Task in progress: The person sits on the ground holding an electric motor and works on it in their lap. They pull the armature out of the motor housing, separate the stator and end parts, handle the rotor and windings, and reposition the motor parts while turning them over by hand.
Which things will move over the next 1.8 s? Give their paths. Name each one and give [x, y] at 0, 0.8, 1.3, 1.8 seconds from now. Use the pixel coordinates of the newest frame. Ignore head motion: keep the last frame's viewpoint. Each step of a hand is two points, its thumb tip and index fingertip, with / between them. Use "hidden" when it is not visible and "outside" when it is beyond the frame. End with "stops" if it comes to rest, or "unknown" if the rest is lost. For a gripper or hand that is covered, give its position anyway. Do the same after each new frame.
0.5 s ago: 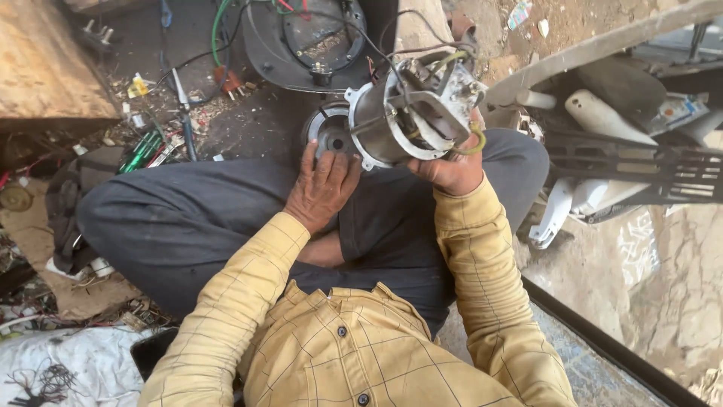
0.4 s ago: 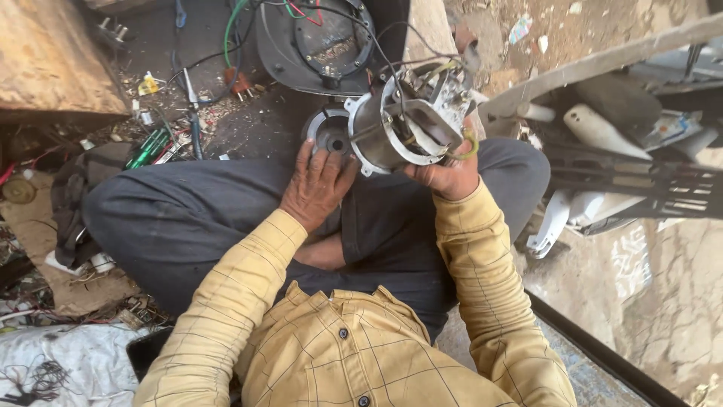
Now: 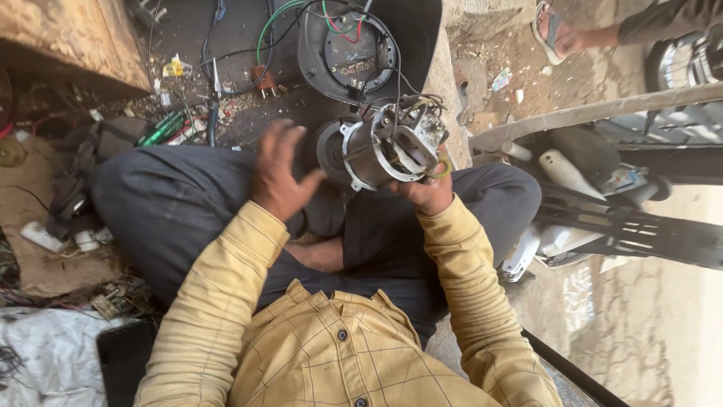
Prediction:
electric motor with metal housing and wires: [390, 145] [365, 147] stops
left hand: [335, 168]/[311, 115] [331, 170]/[332, 128] [330, 153]/[341, 118] [343, 162]/[329, 149]
right hand: [391, 188]/[408, 126] [357, 187]/[387, 112] [403, 122]/[365, 118] [366, 195]/[392, 130]

